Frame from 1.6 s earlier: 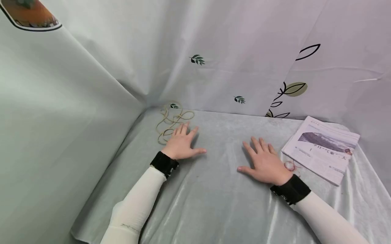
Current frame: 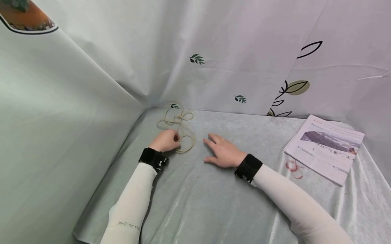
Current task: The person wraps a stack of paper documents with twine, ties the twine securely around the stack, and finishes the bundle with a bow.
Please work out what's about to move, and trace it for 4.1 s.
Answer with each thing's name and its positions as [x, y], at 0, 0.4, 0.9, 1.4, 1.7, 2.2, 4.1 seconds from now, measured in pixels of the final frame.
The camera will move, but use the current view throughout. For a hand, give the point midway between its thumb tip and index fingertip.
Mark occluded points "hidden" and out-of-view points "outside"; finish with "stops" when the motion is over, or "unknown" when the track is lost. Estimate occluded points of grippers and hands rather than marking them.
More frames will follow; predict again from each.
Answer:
long tan twine: [180, 127] [187, 133] [196, 141] [211, 149] [214, 150] [226, 147] [253, 153]
left hand: [175, 143] [192, 152] [205, 163] [208, 152] [200, 142] [196, 151] [168, 130]
right hand: [201, 150] [206, 155] [217, 165] [237, 171] [253, 171] [274, 161] unknown

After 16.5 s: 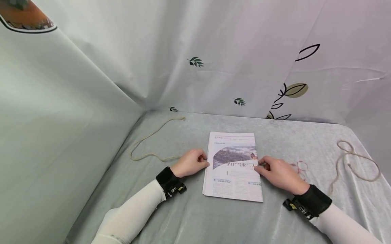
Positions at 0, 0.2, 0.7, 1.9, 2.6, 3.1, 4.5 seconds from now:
long tan twine: [174, 159] [174, 159] [200, 161] [201, 161] [202, 161] [202, 160] [246, 159]
left hand: [205, 164] [196, 156] [152, 131] [143, 148] [154, 140] [169, 134] [219, 163]

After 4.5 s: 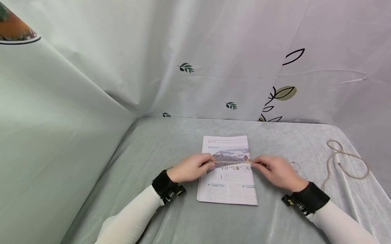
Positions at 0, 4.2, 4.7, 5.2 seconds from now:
long tan twine: [238, 162] [265, 165] stops
left hand: [213, 167] [198, 160] stops

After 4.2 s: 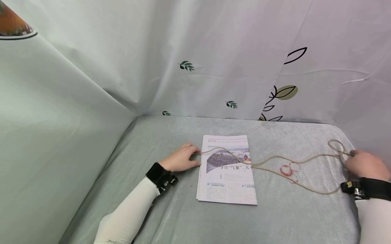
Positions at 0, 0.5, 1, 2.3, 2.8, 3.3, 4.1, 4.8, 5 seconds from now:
long tan twine: [266, 165] [266, 165] [265, 165] [262, 164] [261, 164] [260, 164] [250, 163] [276, 158] [277, 159]
left hand: [198, 160] [198, 160] [198, 159] [198, 159] [198, 158] [197, 157] [197, 157] [204, 164] [206, 169]

